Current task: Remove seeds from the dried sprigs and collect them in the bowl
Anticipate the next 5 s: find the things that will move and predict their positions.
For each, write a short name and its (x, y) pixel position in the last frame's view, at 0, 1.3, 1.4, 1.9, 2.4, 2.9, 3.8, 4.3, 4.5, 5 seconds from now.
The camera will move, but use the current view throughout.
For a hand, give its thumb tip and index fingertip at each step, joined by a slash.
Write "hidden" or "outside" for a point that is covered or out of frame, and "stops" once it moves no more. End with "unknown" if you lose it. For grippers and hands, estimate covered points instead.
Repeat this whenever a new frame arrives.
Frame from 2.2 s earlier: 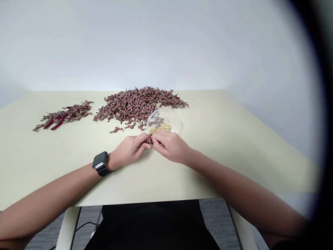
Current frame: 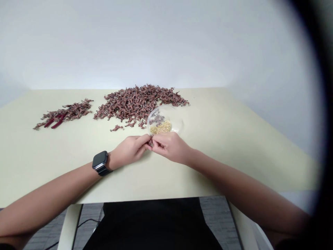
dried reddish-brown sprig: (150, 142) (150, 136) (151, 135) (151, 135) (151, 137) (152, 137) (152, 136) (77, 101) hidden hidden
left hand: (147, 145)/(147, 148) (153, 142)/(149, 142) (152, 140)/(148, 144) (151, 142)/(144, 148) (150, 144)/(146, 148) (151, 143)/(147, 147) (149, 142)/(143, 146) (84, 103)/(79, 110) unknown
right hand: (152, 145)/(160, 150) (153, 138)/(156, 141) (154, 135)/(155, 139) (155, 138)/(158, 143) (155, 138)/(162, 144) (156, 137)/(158, 142) (155, 135)/(160, 144) (153, 142)/(161, 150) (152, 143)/(159, 152) (162, 129)/(159, 129)

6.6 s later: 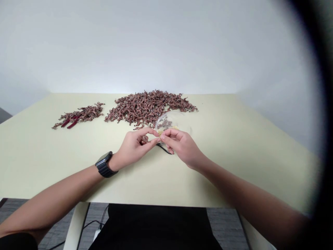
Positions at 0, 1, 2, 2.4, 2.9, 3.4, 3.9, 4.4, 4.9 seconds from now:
dried reddish-brown sprig: (144, 140) (141, 137) (146, 139) (146, 139) (146, 139) (155, 139) (157, 142) stops
left hand: (159, 141)/(157, 139) (155, 138)/(154, 139) (160, 143)/(158, 145) (161, 143)/(158, 146) (161, 143)/(157, 144) (156, 138)/(154, 140) (157, 151)/(155, 147) (158, 150)/(154, 150) (158, 149)/(154, 151)
right hand: (161, 136)/(163, 141) (168, 132)/(167, 134) (163, 142)/(160, 145) (162, 142)/(160, 146) (164, 141)/(165, 145) (164, 134)/(165, 137) (160, 140)/(161, 142) stops

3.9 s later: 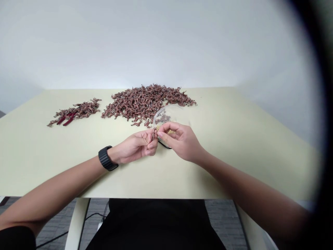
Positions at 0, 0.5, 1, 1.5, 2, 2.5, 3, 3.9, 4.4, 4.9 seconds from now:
left hand: (156, 145)/(154, 141) (156, 145)/(153, 145) (157, 143)/(153, 145) (157, 139)/(153, 141) (156, 140)/(152, 147) (156, 146)/(149, 149) (156, 144)/(150, 149) (157, 144)/(151, 149) (156, 137)/(154, 146) (158, 145)/(151, 150)

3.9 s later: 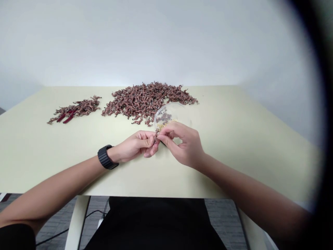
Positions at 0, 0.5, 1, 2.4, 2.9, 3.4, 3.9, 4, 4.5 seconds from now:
left hand: (158, 143)/(151, 148) (156, 136)/(155, 145) (159, 144)/(152, 149) (157, 138)/(154, 146) (156, 135)/(154, 147) (156, 137)/(154, 146) (156, 133)/(153, 145) stops

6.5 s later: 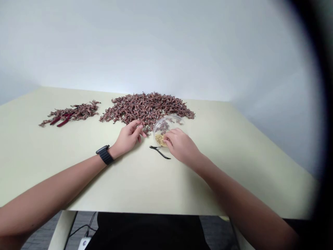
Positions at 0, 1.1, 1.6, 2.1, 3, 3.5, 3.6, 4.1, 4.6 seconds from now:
dried reddish-brown sprig: (142, 126) (148, 132) (153, 136) (156, 137) (156, 141) (154, 139) (154, 138) (155, 140) (155, 143)
left hand: (145, 126)/(145, 126) (150, 140)/(151, 133) (154, 144)/(155, 136) (154, 145)/(157, 136) (155, 149)/(159, 139) (155, 146)/(156, 138) (155, 147)/(156, 138) (155, 147)/(156, 140) (155, 149)/(157, 142)
right hand: (167, 140)/(166, 144) (165, 134)/(166, 136) (166, 133)/(168, 136) (163, 135)/(160, 138) (162, 137)/(164, 141) (160, 138)/(162, 140) (160, 139)/(161, 141) (158, 143)/(159, 146) (158, 144)/(160, 148)

